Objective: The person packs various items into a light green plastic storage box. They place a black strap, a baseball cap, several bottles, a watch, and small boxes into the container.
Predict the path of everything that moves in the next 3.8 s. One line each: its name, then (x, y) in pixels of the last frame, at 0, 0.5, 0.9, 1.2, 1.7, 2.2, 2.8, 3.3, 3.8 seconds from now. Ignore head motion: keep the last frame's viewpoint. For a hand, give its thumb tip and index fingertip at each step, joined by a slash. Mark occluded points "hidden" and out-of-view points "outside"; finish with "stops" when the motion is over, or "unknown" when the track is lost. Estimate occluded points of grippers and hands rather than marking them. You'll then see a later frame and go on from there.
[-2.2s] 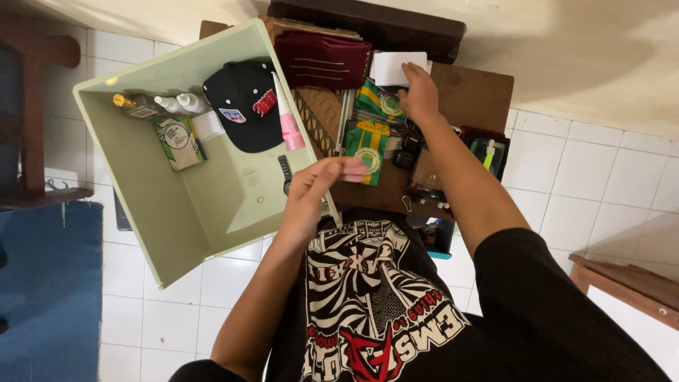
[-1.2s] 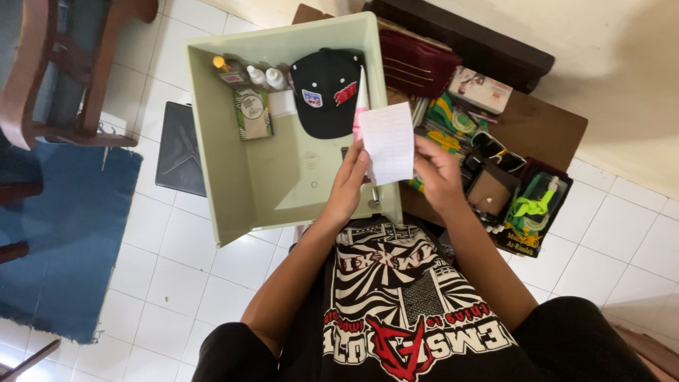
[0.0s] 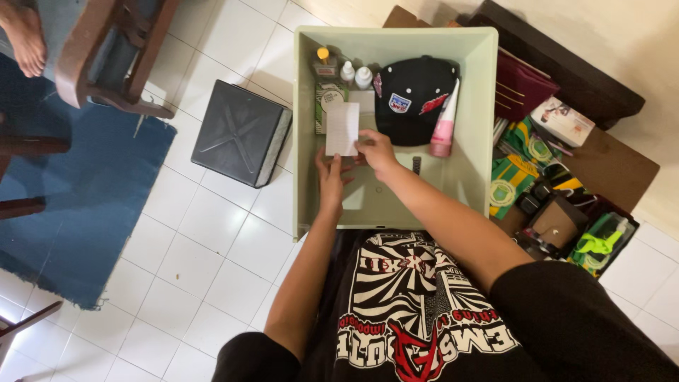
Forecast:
white lined notepad: (342, 128) (316, 111) stops
white box with printed picture: (562, 121) (562, 121) (562, 121) (562, 121) (562, 121) (565, 114) (593, 120) (489, 141) (334, 164)
left hand: (338, 156)/(324, 148) (335, 161)/(333, 154) (391, 153)/(394, 160) (443, 144)/(443, 159) (510, 143)/(511, 157) (507, 149)/(506, 163) (507, 147)/(507, 161) (489, 162)/(470, 134) (330, 175)/(327, 167)
right hand: (355, 143)/(355, 134) (340, 130)/(347, 116) (398, 180)/(402, 153) (474, 198)/(473, 183) (593, 141)/(601, 136) (579, 145)/(601, 117) (603, 150)/(632, 129) (517, 188)/(559, 152) (362, 197)/(368, 165)

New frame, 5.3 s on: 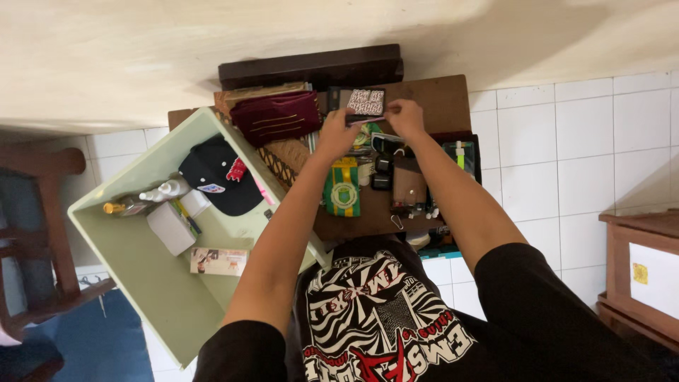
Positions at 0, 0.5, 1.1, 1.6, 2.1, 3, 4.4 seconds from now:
white box with printed picture: (220, 262) (220, 262) (220, 262) (220, 262) (220, 262) (228, 252) (215, 217)
black phone case with lettered sticker: (358, 102) (359, 99) (356, 126) (222, 246) (221, 262) (219, 214) hidden
left hand: (358, 125)/(350, 111) (357, 100)/(341, 89) (332, 168)/(323, 145) (201, 290)/(162, 281) (205, 289)/(198, 278) (225, 265)/(188, 265) (205, 263)/(189, 262)
right hand: (385, 114)/(390, 105) (385, 110)/(391, 95) (367, 136)/(382, 110) (237, 272)/(231, 237) (238, 275)/(236, 273) (228, 237)/(232, 226) (221, 254)/(227, 233)

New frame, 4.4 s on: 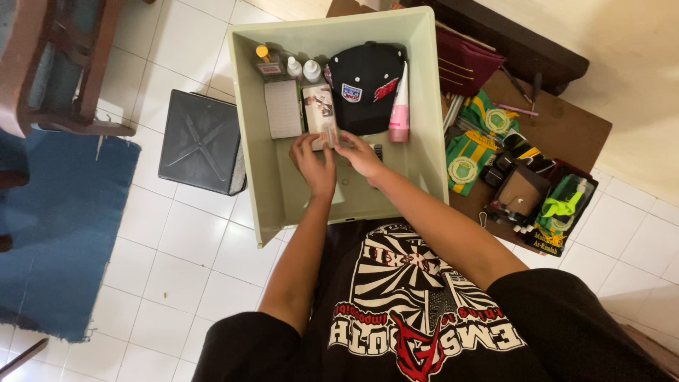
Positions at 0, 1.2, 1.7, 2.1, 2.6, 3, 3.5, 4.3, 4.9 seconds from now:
thin black pencil: (517, 85) (517, 85) (517, 85) (517, 85) (516, 62) (520, 66) (465, 145) (327, 113) (331, 109)
left hand: (328, 145)/(316, 135) (350, 124)/(338, 98) (355, 117)/(344, 93) (433, 142)/(438, 130) (447, 148)/(454, 143) (430, 150)/(437, 145) (466, 158)/(474, 135) (331, 143)/(325, 143) (350, 133)/(337, 138)
right hand: (337, 147)/(342, 133) (353, 157)/(361, 122) (439, 172)/(434, 150) (531, 132)/(528, 126) (538, 83)/(539, 78) (540, 89)/(543, 87) (500, 142)/(502, 136) (374, 178)/(372, 160) (479, 134)/(479, 126)

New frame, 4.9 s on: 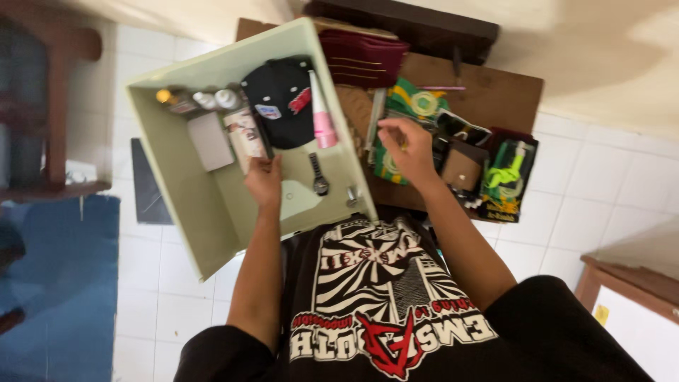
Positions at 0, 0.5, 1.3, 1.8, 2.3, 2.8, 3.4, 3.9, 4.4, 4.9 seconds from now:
pink pen: (443, 88) (431, 72) (427, 123) (417, 146) (417, 146) (417, 146) hidden hidden hidden hidden
small black-handled screwdriver: (457, 64) (457, 64) (457, 64) (453, 46) (453, 35) (313, 146) (238, 176) (231, 166) (244, 169) (232, 165)
left hand: (278, 155)/(269, 163) (320, 166)/(310, 169) (320, 171)/(315, 168) (320, 171)/(315, 168) (311, 177)/(307, 174) (314, 165)/(304, 144) (240, 180)/(240, 180) (234, 167)/(232, 168) (229, 176)/(230, 174) (230, 168)/(223, 168)
right hand: (383, 133)/(382, 125) (446, 73)/(447, 65) (426, 142)/(433, 134) (461, 67)/(461, 67) (451, 48)/(458, 44) (319, 159)/(316, 150) (264, 164)/(263, 143) (276, 177)/(274, 160) (284, 192)/(283, 179) (291, 198)/(287, 184)

